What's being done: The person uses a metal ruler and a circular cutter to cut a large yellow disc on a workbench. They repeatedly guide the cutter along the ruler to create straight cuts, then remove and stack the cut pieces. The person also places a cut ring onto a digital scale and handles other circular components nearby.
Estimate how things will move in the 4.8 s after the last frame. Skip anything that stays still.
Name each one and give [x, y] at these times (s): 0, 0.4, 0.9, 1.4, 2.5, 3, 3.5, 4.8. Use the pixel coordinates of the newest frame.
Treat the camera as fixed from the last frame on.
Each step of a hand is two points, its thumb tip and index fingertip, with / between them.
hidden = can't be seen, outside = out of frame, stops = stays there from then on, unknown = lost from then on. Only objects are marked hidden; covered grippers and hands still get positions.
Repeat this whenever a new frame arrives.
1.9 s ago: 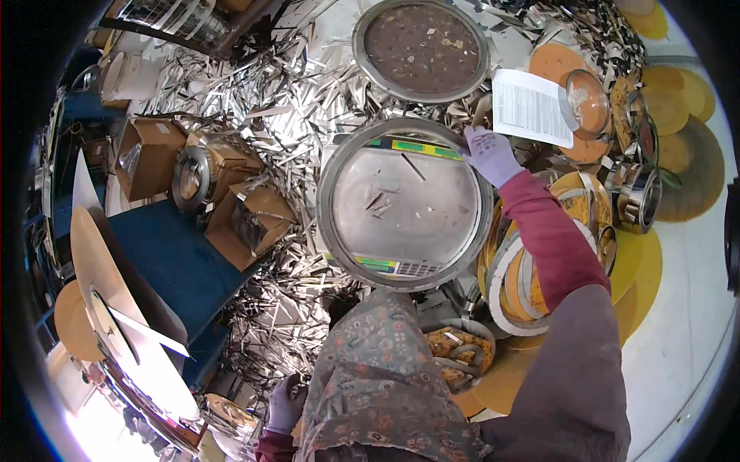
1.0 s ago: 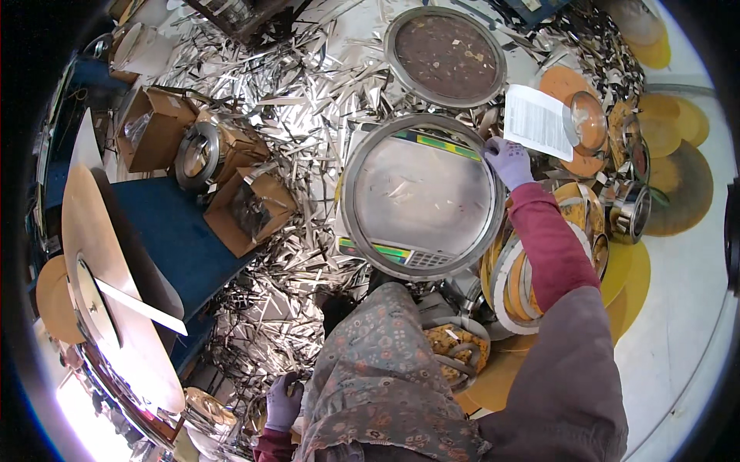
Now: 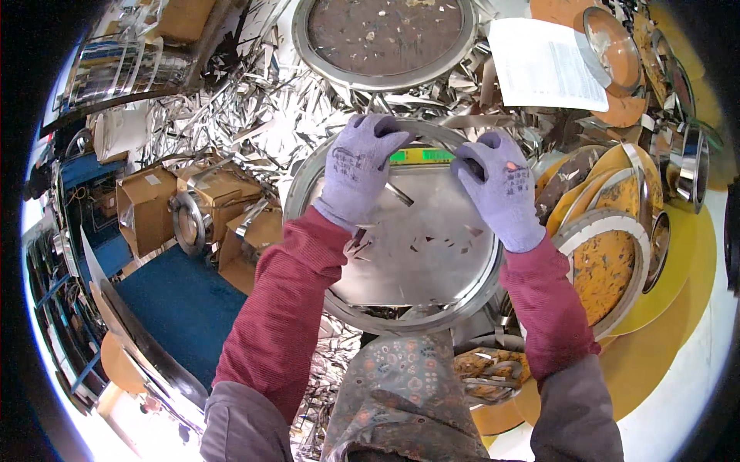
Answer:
large coiled metal ring: [399, 225] [396, 226] [395, 227] [393, 228] [385, 230] [382, 231] [359, 255] [356, 291]
left hand: [385, 153]/[408, 135] [385, 153]/[416, 134] [397, 145]/[409, 128] [393, 146]/[404, 129] [339, 203]/[338, 172] [340, 199]/[332, 164] [383, 306]/[367, 229] [265, 416]/[276, 415]
right hand: [471, 165]/[463, 144] [460, 160]/[451, 141] [444, 151]/[442, 134] [447, 143]/[451, 135] [435, 137]/[433, 130] [429, 169]/[428, 154] [395, 339]/[393, 321] [409, 328]/[403, 313]

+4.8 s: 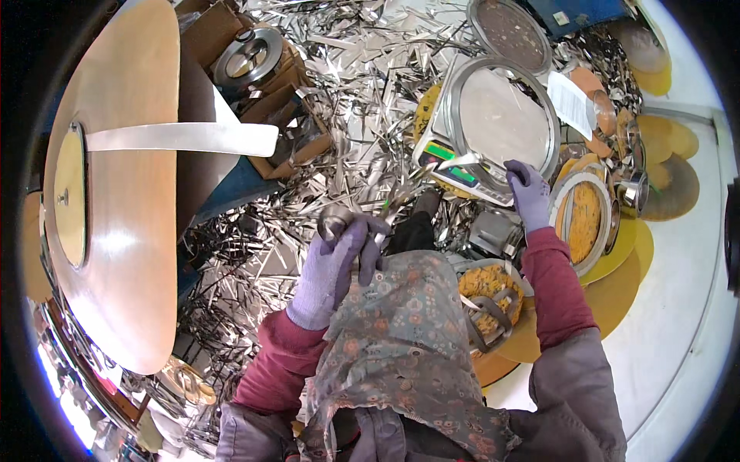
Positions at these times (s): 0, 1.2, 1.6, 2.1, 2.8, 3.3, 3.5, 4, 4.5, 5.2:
large coiled metal ring: [503, 125] [671, 270] [671, 270] [517, 120] [544, 114] [541, 18] [520, 20] [513, 29] hidden hidden
yellow spool with dark metal coil: hidden [76, 351] [76, 351] [76, 351] [76, 351] [76, 351] [76, 351] [76, 351] [76, 351] [94, 336]

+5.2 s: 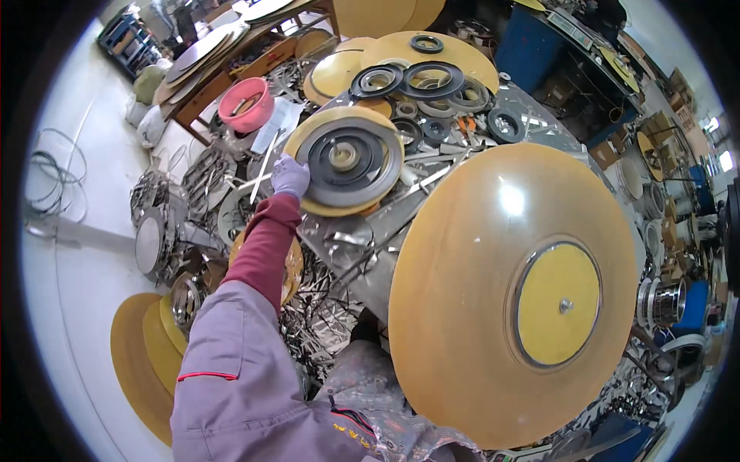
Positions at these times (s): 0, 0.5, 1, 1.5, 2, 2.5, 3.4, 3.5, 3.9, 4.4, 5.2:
long flat metal ruler: [621, 401] [678, 379] [665, 369] [638, 418] [647, 232] [656, 371] [636, 239] [640, 214] [682, 263] [580, 395] [565, 292]
large amber disc with yellow hub: [532, 298] [532, 298] [532, 298] [532, 298] [523, 293] [523, 291] [523, 294] [521, 290] [521, 288] [528, 294] [523, 295]
thin flexible metal strip: hidden hidden [519, 186] [569, 269] [483, 201] [536, 186] [512, 195] [499, 192] [520, 200] [523, 198] [523, 194]
left hand: [304, 162]/[287, 159] [398, 138]/[395, 111] [605, 252]/[609, 247] [529, 401]/[542, 401] [438, 327]/[454, 298] [430, 307]/[451, 282] [440, 245]/[453, 211] [436, 255]/[448, 219] [424, 327]/[440, 292] [463, 221]/[472, 187] [476, 294]/[480, 270]
right hand: [552, 451]/[546, 445] [644, 409]/[653, 388] [660, 392]/[649, 403] [610, 377]/[612, 372] [567, 235]/[567, 225] [624, 354]/[625, 350] [556, 251]/[554, 241] [577, 221]/[575, 212] [633, 258]/[633, 253] [543, 417]/[537, 417] [525, 344]/[546, 335]

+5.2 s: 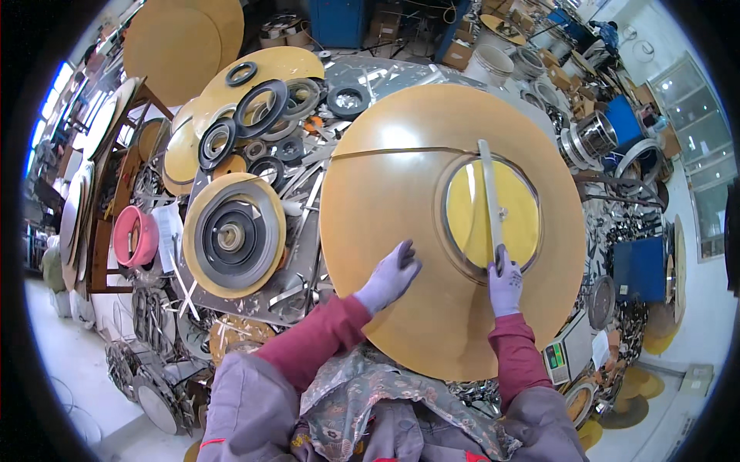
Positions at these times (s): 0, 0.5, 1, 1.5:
long flat metal ruler: [491, 206] [590, 162] [597, 133] [656, 259]
thin flexible metal strip: [399, 150] [406, 154] [413, 158] [400, 186]
right hand: [491, 265]/[503, 246] [561, 174]/[550, 164] [555, 137]/[551, 135] [613, 253]/[613, 249]

